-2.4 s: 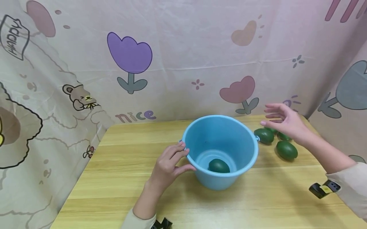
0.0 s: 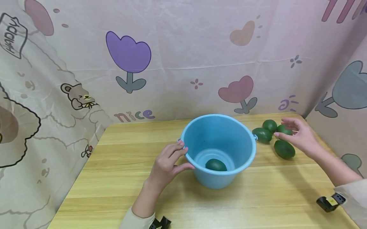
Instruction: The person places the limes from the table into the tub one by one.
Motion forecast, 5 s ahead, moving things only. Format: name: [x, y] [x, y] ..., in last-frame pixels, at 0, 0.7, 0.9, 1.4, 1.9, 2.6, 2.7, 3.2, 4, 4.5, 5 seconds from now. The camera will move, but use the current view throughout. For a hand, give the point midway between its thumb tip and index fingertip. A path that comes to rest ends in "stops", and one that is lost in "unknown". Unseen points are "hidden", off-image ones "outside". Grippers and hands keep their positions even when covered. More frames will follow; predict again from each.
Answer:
right hand: [278, 126] [275, 134] [276, 135] [277, 138] [276, 142] [276, 145] [276, 146] [274, 149] [274, 147] [276, 146] [279, 145]

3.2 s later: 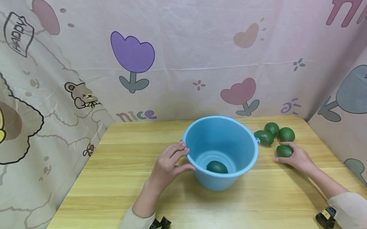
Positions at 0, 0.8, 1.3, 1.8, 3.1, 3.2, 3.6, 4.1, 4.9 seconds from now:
green lime: [286, 152] [285, 151] [286, 150] [289, 147] [295, 140] [294, 139] [295, 137] [293, 132] [288, 130]
right hand: [277, 152] [276, 150] [278, 149] [281, 147] [286, 139] [286, 139] [286, 136] [284, 131] [277, 131]

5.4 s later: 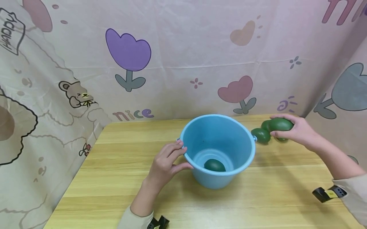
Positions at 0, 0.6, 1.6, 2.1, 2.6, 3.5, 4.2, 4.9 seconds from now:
green lime: [282, 125] [275, 125] [263, 122] [252, 123] [243, 124] [233, 140] [200, 160] [200, 160]
right hand: [271, 125] [264, 125] [251, 123] [240, 124] [232, 126] [223, 126] [228, 121] [235, 117]

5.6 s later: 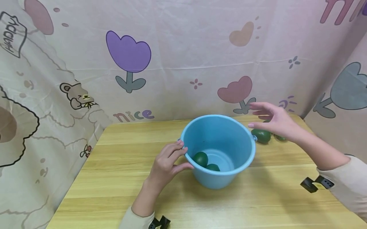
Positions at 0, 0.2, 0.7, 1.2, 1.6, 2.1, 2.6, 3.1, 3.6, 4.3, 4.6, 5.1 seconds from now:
right hand: [248, 115] [250, 114] [253, 112] [254, 111] [254, 111] [254, 111] [254, 112] [255, 113] [255, 114] [256, 117] stops

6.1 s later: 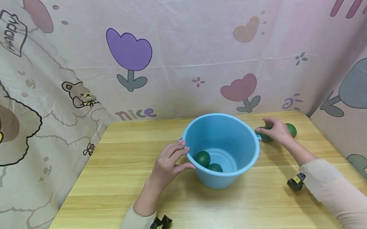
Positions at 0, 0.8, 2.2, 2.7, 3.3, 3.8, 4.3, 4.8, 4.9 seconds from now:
right hand: [258, 125] [258, 132] [257, 140] [258, 141] [256, 140] [257, 140] [258, 135] [261, 130] [261, 130]

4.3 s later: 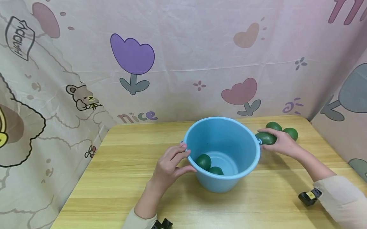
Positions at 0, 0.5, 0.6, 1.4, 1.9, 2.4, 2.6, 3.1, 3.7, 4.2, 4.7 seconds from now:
green lime: [266, 139] [269, 134] [270, 133] [277, 124] [280, 117] [276, 117] [273, 118] [263, 122] [248, 127] [237, 138] [227, 163]
right hand: [258, 139] [262, 134] [262, 133] [268, 124] [271, 117] [267, 118] [264, 118] [254, 123] [237, 129] [226, 141] [225, 142]

